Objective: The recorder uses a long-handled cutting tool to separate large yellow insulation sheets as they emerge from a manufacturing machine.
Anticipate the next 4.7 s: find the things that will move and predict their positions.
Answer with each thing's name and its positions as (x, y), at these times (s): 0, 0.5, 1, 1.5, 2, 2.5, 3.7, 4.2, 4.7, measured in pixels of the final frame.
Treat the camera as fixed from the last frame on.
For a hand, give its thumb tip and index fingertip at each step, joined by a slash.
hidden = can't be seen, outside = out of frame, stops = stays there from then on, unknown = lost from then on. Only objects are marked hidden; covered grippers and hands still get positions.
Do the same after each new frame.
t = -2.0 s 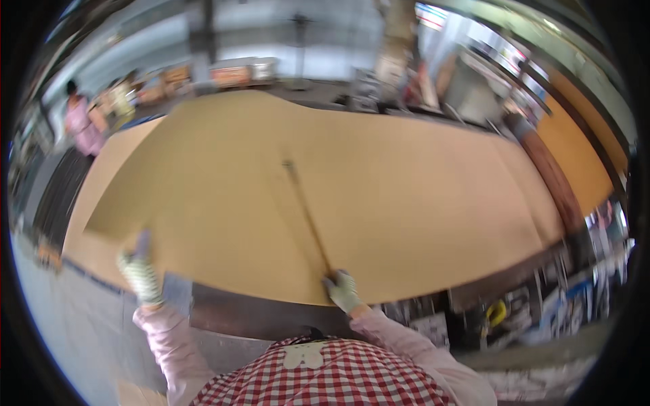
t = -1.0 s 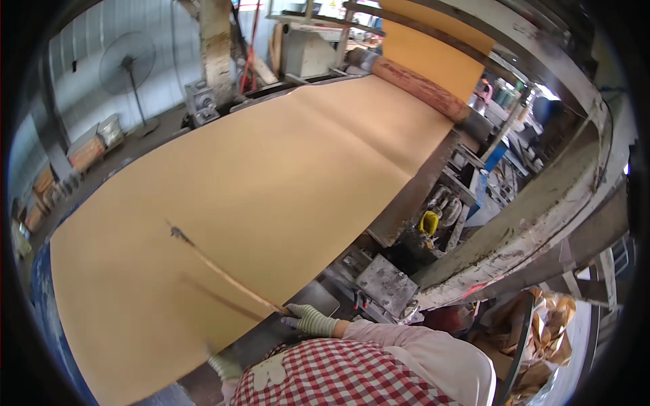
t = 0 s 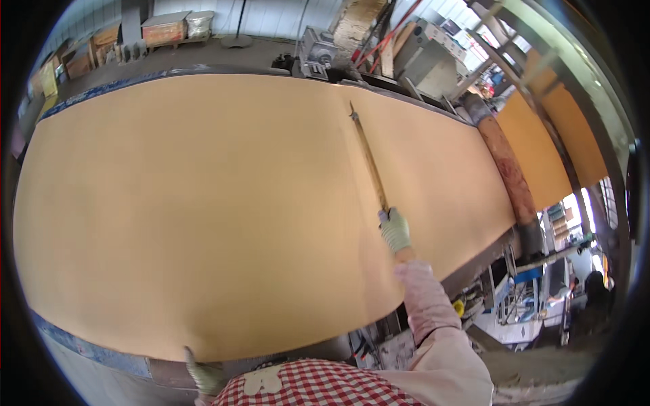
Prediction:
long wooden-handled knife: (370, 162) (314, 104) (340, 383) (353, 279) (269, 248) (208, 302) (292, 270) (356, 210) (369, 173)
yellow insulation sheet: (188, 208) (164, 197) (128, 276) hidden hidden hidden hidden hidden hidden
yellow insulation sheet: hidden hidden (347, 275) (299, 262) (306, 327) (299, 269) (285, 241) (215, 230) (213, 198)
left hand: (187, 348)/(199, 333) (149, 350)/(156, 338) (100, 314)/(106, 307) (204, 340)/(223, 334) (117, 346)/(112, 354) (209, 359)/(221, 341) (216, 333)/(228, 321) (214, 338)/(225, 326) (195, 345)/(206, 335)
right hand: (381, 212)/(387, 218) (336, 128)/(338, 128) outside (385, 375)/(391, 374) (284, 315)/(288, 311) (265, 361)/(267, 350) (309, 349)/(313, 342) (361, 283)/(363, 284) (378, 228)/(381, 231)

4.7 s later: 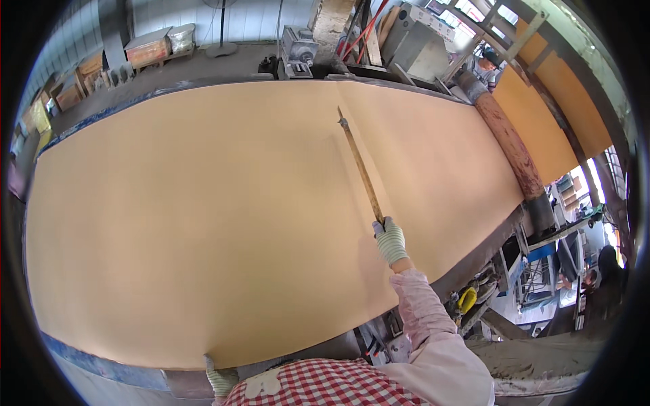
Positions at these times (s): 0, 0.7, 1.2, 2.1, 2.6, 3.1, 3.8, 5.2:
long wooden-handled knife: (361, 168) (335, 99) (368, 146) (418, 325) (422, 352) (410, 308) (419, 265) (327, 279)
yellow insulation sheet: (198, 218) (202, 205) (192, 220) (201, 248) (210, 230) (197, 238) (170, 188) hidden
left hand: (207, 357)/(217, 346) (205, 361)/(217, 353) (199, 354)/(210, 344) (193, 335)/(201, 329) (186, 330)/(194, 324) (261, 325)/(266, 324) (156, 334)/(172, 346) (189, 356)/(194, 358)
right hand: (375, 224)/(380, 227) (348, 117)/(353, 117) (406, 177)/(406, 178) (450, 373)/(452, 368) (448, 402)/(451, 396) (423, 379)/(431, 370) (402, 346)/(407, 341) (334, 339)/(338, 332)

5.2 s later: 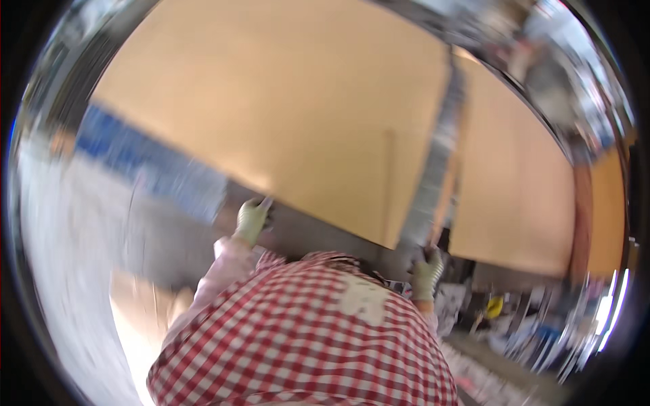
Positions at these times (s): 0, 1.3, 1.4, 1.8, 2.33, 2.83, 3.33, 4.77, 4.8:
long wooden-handled knife: (445, 193) (419, 173) (423, 181) (411, 170) (462, 156) (504, 197) (490, 191) (493, 248) (495, 250)
left hand: (270, 197)/(270, 204) (270, 220)/(267, 219) (267, 222)/(264, 221) (237, 225)/(238, 224) (237, 130)/(237, 125) (459, 72)/(456, 68) (447, 162)/(449, 144) (429, 148)/(429, 130) (427, 154)/(426, 137)
right hand: (416, 250)/(421, 246) (409, 263)/(413, 269) (410, 263)/(414, 264) (398, 254)/(404, 255) (439, 233)/(440, 240) (469, 245)/(470, 249) (462, 239)/(463, 241) (456, 273)/(460, 276) (455, 273)/(458, 276)

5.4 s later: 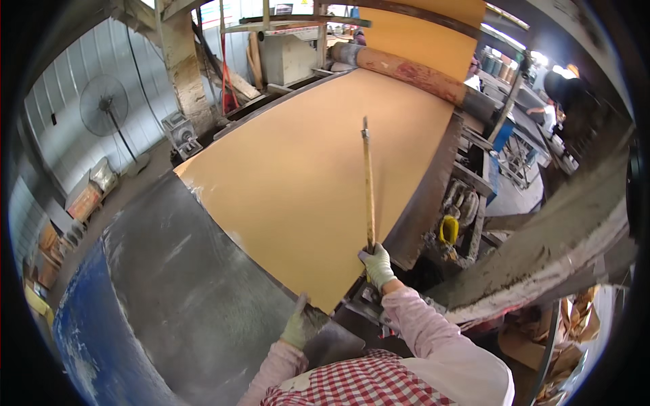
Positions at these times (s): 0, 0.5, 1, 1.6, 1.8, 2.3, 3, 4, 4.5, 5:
long wooden-handled knife: (369, 188) (375, 212) (418, 233) (380, 238) (376, 238) (385, 229) (390, 230) (374, 232) stops
yellow insulation sheet: (320, 173) (327, 166) (319, 187) (342, 176) (335, 174) (332, 178) (332, 180) (326, 181) (325, 185) (323, 187)
left hand: (306, 293)/(321, 292) (319, 285)/(322, 292) (318, 291)/(319, 303) (317, 297)/(319, 306) (317, 301)/(319, 310) (316, 304)/(318, 313) (313, 307)/(316, 316) (309, 313)/(312, 320) (307, 315)/(309, 321) (304, 320)/(308, 327)
right hand: (361, 252)/(366, 249) (361, 269)/(366, 266) (406, 320)/(410, 313) (370, 305)/(377, 301) (369, 306)/(375, 301) (376, 300)/(380, 294) stops

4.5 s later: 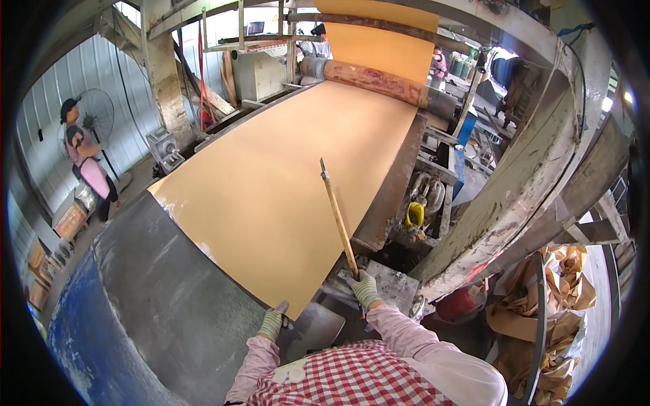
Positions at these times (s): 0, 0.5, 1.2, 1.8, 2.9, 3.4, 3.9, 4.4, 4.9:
long wooden-handled knife: (338, 218) (338, 218) (336, 219) (332, 220) (329, 222) (329, 222) (330, 223) (326, 224) (324, 225)
yellow insulation sheet: (291, 183) (291, 185) (288, 188) (283, 191) (277, 202) (273, 205) (270, 210) (266, 214) (256, 222)
left hand: (285, 301)/(289, 308) (283, 305)/(287, 313) (279, 312)/(283, 319) (275, 319)/(279, 325) (267, 337)/(270, 339) (255, 344)/(253, 343) (249, 353)/(247, 350) (232, 362)/(236, 357) (228, 382)/(232, 370)

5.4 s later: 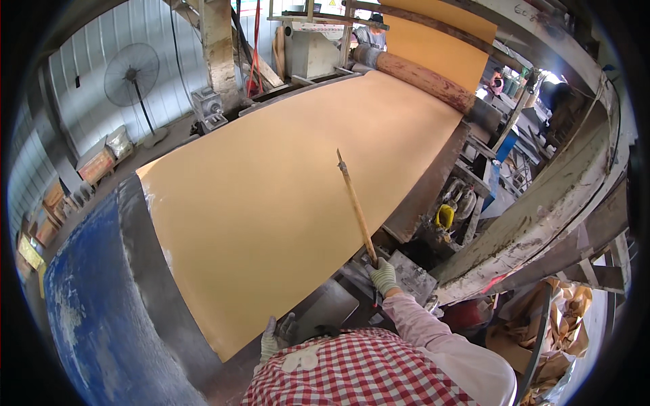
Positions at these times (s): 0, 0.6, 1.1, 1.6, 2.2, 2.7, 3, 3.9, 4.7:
long wooden-handled knife: (356, 208) (355, 207) (355, 207) (333, 187) (336, 211) (318, 218) (313, 232) (286, 244) (295, 238)
yellow insulation sheet: (284, 198) (281, 197) (276, 201) (270, 203) (264, 209) (255, 213) (250, 218) (251, 200) (212, 232)
left hand: (267, 319)/(278, 313) (255, 323)/(262, 319) (240, 331)/(249, 324) (260, 315)/(270, 313) (222, 341)/(229, 333) (253, 321)/(257, 317) (235, 332)/(240, 327) (245, 318)/(252, 312) (257, 315)/(258, 310)
right hand: (367, 266)/(374, 266) (365, 267)/(372, 267) (365, 269)/(372, 266) (366, 263)/(368, 250) (353, 282)/(354, 279) (347, 293)/(351, 287) (345, 299)/(348, 297) (333, 306)/(336, 297) (341, 306)/(343, 301)

